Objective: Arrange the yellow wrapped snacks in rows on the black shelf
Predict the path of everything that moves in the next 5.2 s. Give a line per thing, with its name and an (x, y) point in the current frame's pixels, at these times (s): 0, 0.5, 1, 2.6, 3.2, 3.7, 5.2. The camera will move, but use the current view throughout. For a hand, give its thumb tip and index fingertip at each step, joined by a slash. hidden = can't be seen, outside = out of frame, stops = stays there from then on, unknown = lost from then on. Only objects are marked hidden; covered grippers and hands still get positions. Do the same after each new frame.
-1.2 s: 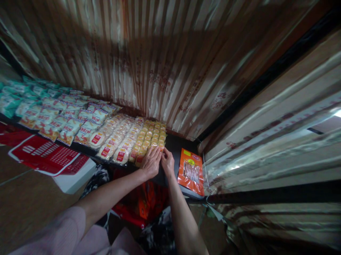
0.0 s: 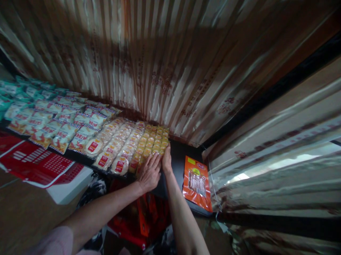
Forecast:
left hand: (162, 174)/(163, 161) (160, 174)/(162, 160) (159, 172)/(161, 161) (159, 171)/(161, 160) (154, 175)/(156, 160) (151, 176)/(153, 161) (130, 170)/(132, 157)
right hand: (170, 147)/(169, 141) (173, 143)/(170, 139) (176, 141)/(171, 136) (177, 138)/(171, 134) (168, 153)/(169, 147) (163, 155)/(168, 148) (140, 163)/(143, 153)

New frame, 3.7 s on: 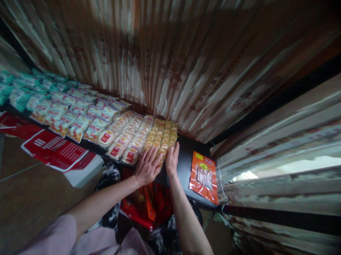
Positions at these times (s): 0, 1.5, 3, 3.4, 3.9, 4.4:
left hand: (160, 168)/(163, 154) (141, 162)/(142, 149) (120, 155)/(120, 144) (119, 153)/(120, 142) (115, 148)/(113, 137) (117, 147)/(114, 136)
right hand: (172, 148)/(177, 143) (150, 155)/(152, 146) (122, 158)/(120, 147) (123, 154)/(124, 144) stops

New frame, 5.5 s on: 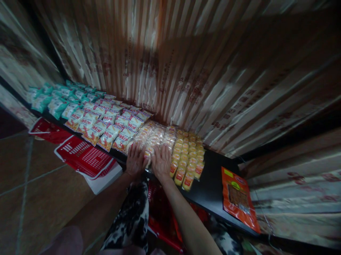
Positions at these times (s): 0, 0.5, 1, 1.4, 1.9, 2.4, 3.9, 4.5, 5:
left hand: (146, 158)/(145, 147) (146, 157)/(145, 145) (153, 162)/(154, 150) (153, 162)/(152, 150) (155, 164)/(155, 151) (154, 164)/(155, 152) (192, 182)/(194, 168) (193, 182)/(195, 166) (192, 145)/(191, 137)
right hand: (154, 156)/(156, 147) (152, 153)/(155, 145) (156, 144)/(159, 138) (155, 144)/(158, 138) (157, 138)/(163, 133) (157, 138)/(162, 133) (202, 156)/(203, 150) (205, 156)/(204, 149) (204, 144)/(204, 138)

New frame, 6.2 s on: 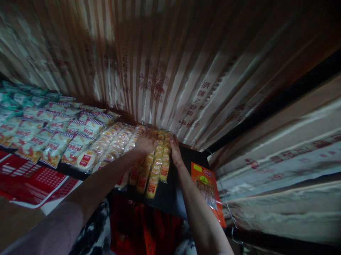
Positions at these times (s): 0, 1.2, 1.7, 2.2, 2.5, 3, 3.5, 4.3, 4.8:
left hand: (157, 141)/(156, 135) (153, 187)/(154, 171) (153, 187)/(153, 171) (154, 188)/(155, 172) (154, 188)/(156, 173) (154, 186)/(156, 172) (153, 187)/(156, 172) (138, 244)/(146, 228) (122, 230)/(124, 226)

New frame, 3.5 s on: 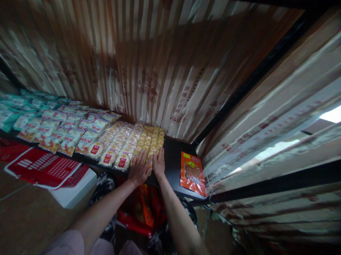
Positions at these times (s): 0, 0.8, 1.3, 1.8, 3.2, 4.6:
left hand: (151, 168)/(152, 156) (140, 211)/(146, 200) (127, 208)/(128, 206) (129, 206)/(130, 204) (131, 214)/(135, 209) (131, 208)/(133, 209)
right hand: (156, 154)/(161, 148) (154, 196)/(153, 186) unknown

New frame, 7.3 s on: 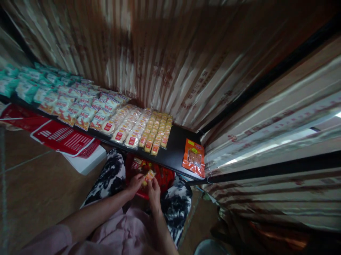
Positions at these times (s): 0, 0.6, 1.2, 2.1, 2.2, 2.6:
yellow wrapped snack with red label: (149, 177) (156, 172) (164, 159) (166, 149) (166, 148) (165, 145)
left hand: (145, 177)/(146, 178) (150, 176)/(152, 175) (157, 164)/(160, 161) (164, 159)/(166, 153) stops

